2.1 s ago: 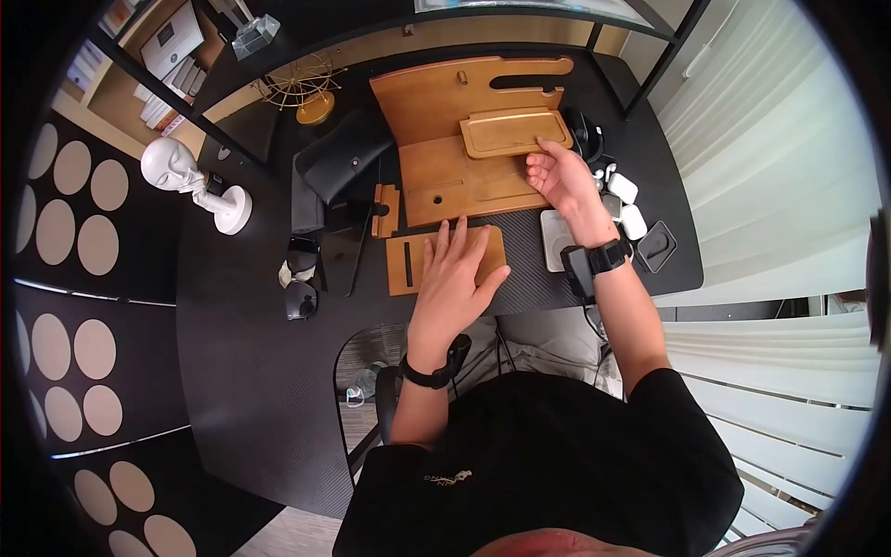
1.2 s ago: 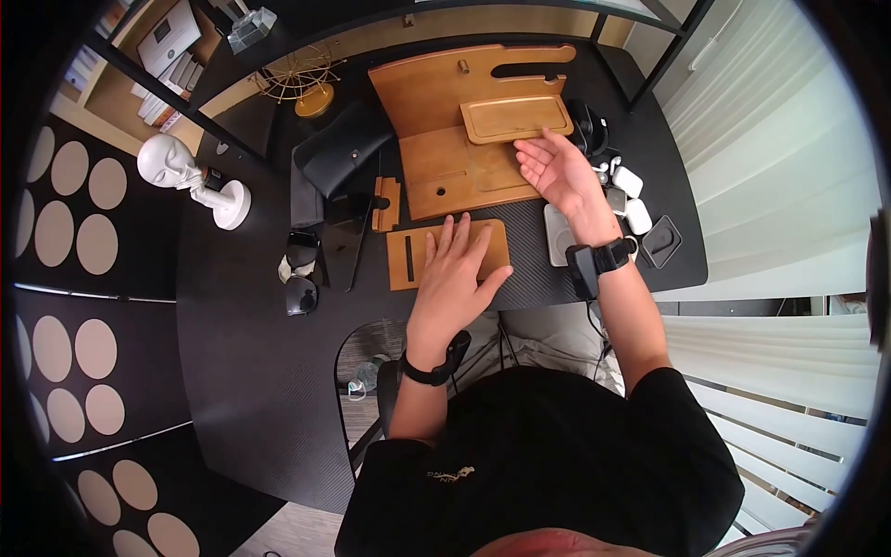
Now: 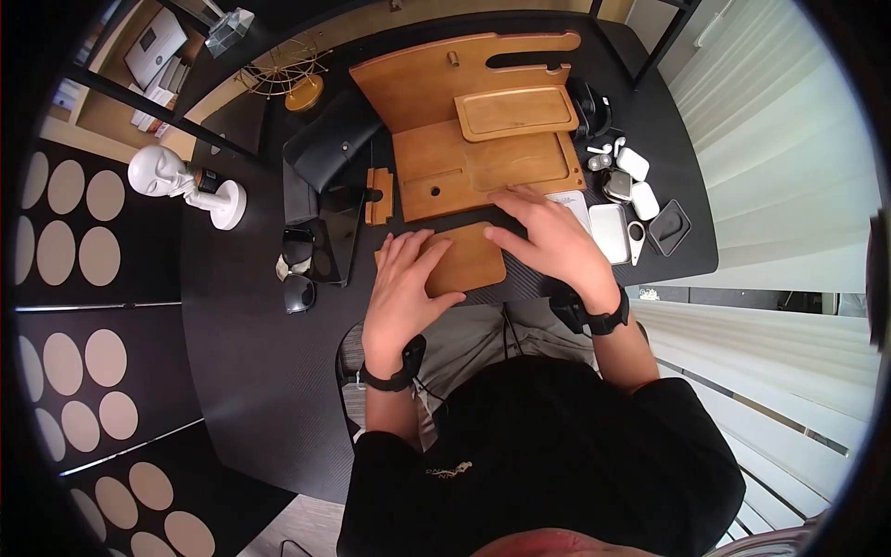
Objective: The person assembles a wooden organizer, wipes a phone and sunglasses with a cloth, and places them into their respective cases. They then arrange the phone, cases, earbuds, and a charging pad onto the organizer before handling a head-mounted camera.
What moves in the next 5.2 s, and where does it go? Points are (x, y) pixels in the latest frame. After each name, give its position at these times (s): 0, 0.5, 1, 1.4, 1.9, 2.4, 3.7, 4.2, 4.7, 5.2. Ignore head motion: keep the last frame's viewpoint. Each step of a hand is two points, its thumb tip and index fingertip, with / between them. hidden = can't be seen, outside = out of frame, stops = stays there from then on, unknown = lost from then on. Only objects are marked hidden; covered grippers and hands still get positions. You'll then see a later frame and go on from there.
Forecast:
slotted wooden panel: (443, 260) (457, 223) (415, 124) stops
small notched wooden ledge: (379, 196) (379, 196) (379, 196) (379, 196) (379, 196) (378, 214) (431, 177) (428, 173) (421, 176) (421, 176)
left hand: (454, 297)/(448, 241) (466, 255)/(421, 190) (389, 123)/(388, 111) (390, 121)/(389, 111) (373, 158)/(362, 144) (368, 195)/(372, 180) (412, 192)/(402, 187) (409, 185)/(397, 183) (386, 196)/(369, 175) (353, 263)/(328, 234)
right hand: (494, 233)/(498, 195) (492, 235)/(500, 230) (550, 177)/(551, 151) (542, 187)/(541, 165) (554, 178)/(546, 163) (549, 185)/(542, 172) (532, 175)/(513, 163) (552, 183)/(536, 168) (602, 179)/(588, 158) (588, 184)/(573, 163)

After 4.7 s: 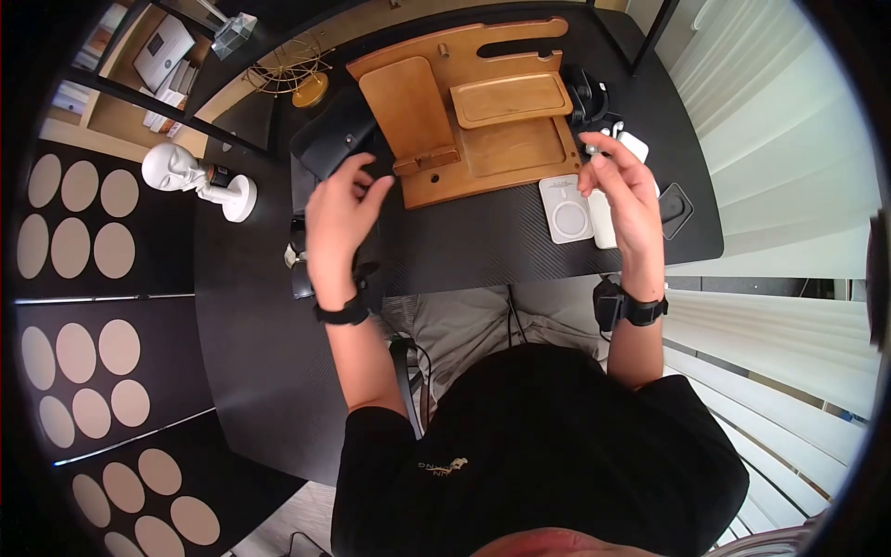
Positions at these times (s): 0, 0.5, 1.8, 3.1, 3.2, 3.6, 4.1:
black smartphone: hidden (345, 218) (404, 217) (253, 278) (252, 272) (345, 186) (436, 152)
pale cleaning cloth: (292, 256) (292, 256) (292, 256) (284, 252) (273, 243) (368, 205) (425, 180)
left hand: (385, 182)/(370, 163) (357, 248)/(333, 221) (427, 268)/(364, 226) (233, 323)/(235, 276) (234, 314)/(236, 268) (322, 211)/(336, 170) (420, 181)/(430, 145)
right hand: (593, 156)/(579, 137) (578, 161)/(564, 142) (391, 219)/(388, 216) (285, 242)/(296, 246) (284, 219)/(287, 228) (381, 213)/(386, 215) (434, 186)/(438, 187)

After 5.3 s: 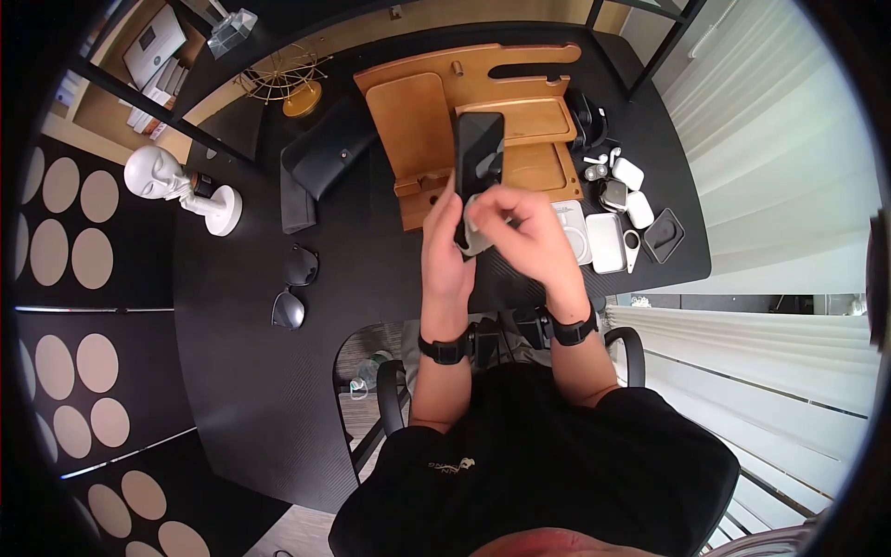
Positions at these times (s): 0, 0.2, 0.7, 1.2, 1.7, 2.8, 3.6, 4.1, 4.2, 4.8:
black smartphone: (477, 178) (513, 208) (439, 195) (495, 198) (414, 199) (479, 204) (508, 208) (509, 206) (530, 210) (423, 204)
pale cleaning cloth: (476, 227) (523, 202) (449, 274) (491, 226) (479, 245) (487, 226) (513, 215) (515, 231) (540, 227) (464, 271)
left hand: (447, 194)/(469, 165) (479, 215)/(505, 190) (392, 212)/(430, 168) (468, 217)/(481, 182) (399, 214)/(405, 177) (469, 220)/(505, 206) (494, 234)/(513, 203) (487, 229)/(500, 198) (508, 237)/(517, 202) (414, 211)/(410, 184)
right hand: (474, 214)/(472, 219) (548, 164)/(540, 165) (451, 271)/(454, 267) (496, 205)/(493, 203) (485, 221)/(476, 232) (483, 200)/(483, 209) (517, 185)/(511, 194) (520, 183)/(511, 208) (555, 176)/(538, 198) (453, 262)/(472, 268)

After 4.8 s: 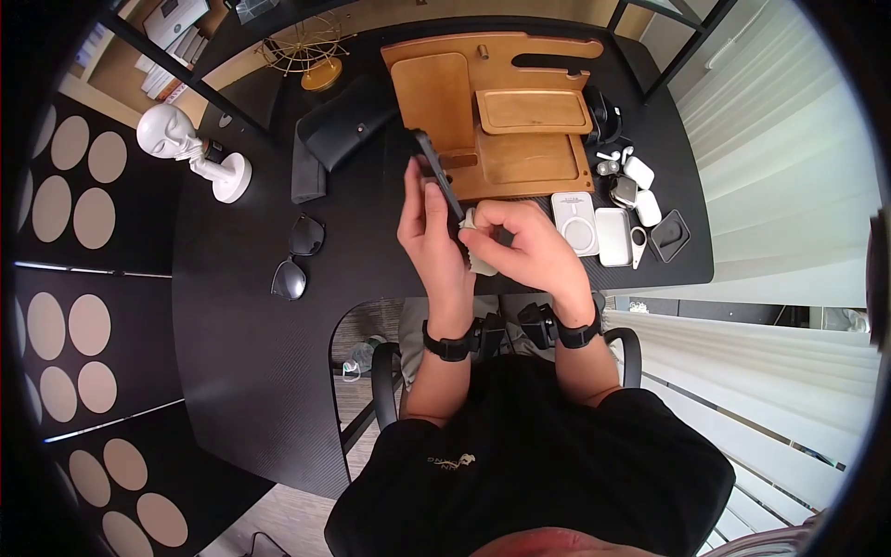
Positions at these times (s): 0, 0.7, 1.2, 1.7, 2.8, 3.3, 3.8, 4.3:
black smartphone: (440, 178) (510, 216) (438, 182) (489, 189) (493, 245) (503, 218) (422, 193) (436, 203)
pale cleaning cloth: (476, 248) (548, 215) (483, 254) (508, 234) (537, 259) (547, 202) (461, 240) (491, 238)
left hand: (431, 184)/(429, 159) (528, 229)/(504, 170) (442, 189)/(423, 165) (498, 204)/(472, 163) (503, 275)/(496, 204) (519, 229)/(494, 175) (405, 191)/(419, 164) (406, 198)/(434, 150)
right hand: (467, 237)/(485, 245) (553, 171)/(564, 194) (478, 244)/(504, 245) (501, 202)/(524, 217) (520, 224)/(558, 237) (535, 184)/(558, 212) (464, 256)/(493, 255) (485, 215)/(503, 224)

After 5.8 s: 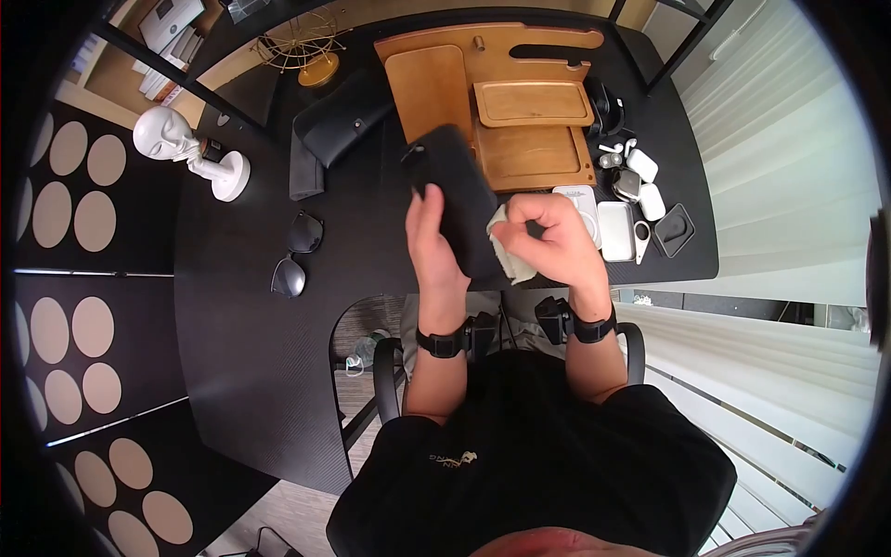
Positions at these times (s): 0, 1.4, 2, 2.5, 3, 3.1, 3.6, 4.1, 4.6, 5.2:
black smartphone: (455, 199) (511, 219) (506, 220) (446, 198) (509, 221) (483, 208) (506, 229) (436, 200) (504, 224) (506, 228)
pale cleaning cloth: (510, 251) (543, 208) (536, 220) (509, 252) (540, 219) (521, 240) (537, 220) (505, 256) (536, 219) (538, 221)
left hand: (424, 185)/(446, 169) (499, 197)/(521, 184) (480, 193)/(502, 177) (410, 188)/(432, 174) (490, 199)/(510, 189) (460, 189)/(481, 172) (489, 203)/(509, 196) (399, 193)/(417, 173) (485, 200)/(507, 191) (484, 199)/(508, 189)
right hand: (493, 240)/(521, 248) (536, 183)/(558, 207) (530, 190)/(558, 218) (494, 236)/(528, 242) (530, 194)/(556, 216) (505, 219)/(535, 233) (529, 190)/(555, 220) (490, 252)/(524, 248) (528, 187)/(553, 214) (529, 195)/(556, 219)

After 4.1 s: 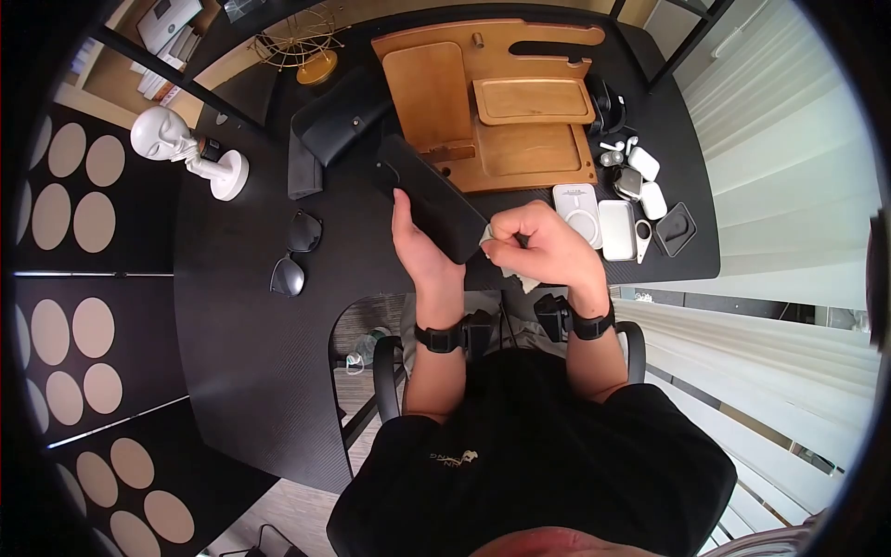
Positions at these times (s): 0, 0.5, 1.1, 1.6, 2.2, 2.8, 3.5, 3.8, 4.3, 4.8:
black smartphone: (434, 199) (503, 223) (506, 228) (454, 197) (486, 207) (511, 224) (510, 227) (469, 198) (506, 220) (504, 226)
pale cleaning cloth: (504, 256) (536, 219) (538, 221) (511, 252) (522, 240) (544, 209) (549, 209) (516, 242) (540, 212) (536, 214)
left hand: (397, 192)/(416, 172) (484, 199)/(507, 190) (483, 199)/(507, 188) (423, 183)/(445, 169) (460, 186)/(482, 174) (493, 197)/(515, 186) (497, 200)/(519, 194) (448, 181)/(468, 166) (485, 195)/(508, 186) (479, 197)/(503, 187)
right hand: (489, 252)/(523, 248) (527, 186)/(553, 214) (529, 194)/(556, 219) (496, 232)/(532, 239) (512, 210)/(544, 228) (535, 180)/(560, 208) (541, 178)/(565, 204) (499, 230)/(529, 239) (531, 185)/(553, 208) (524, 192)/(550, 216)

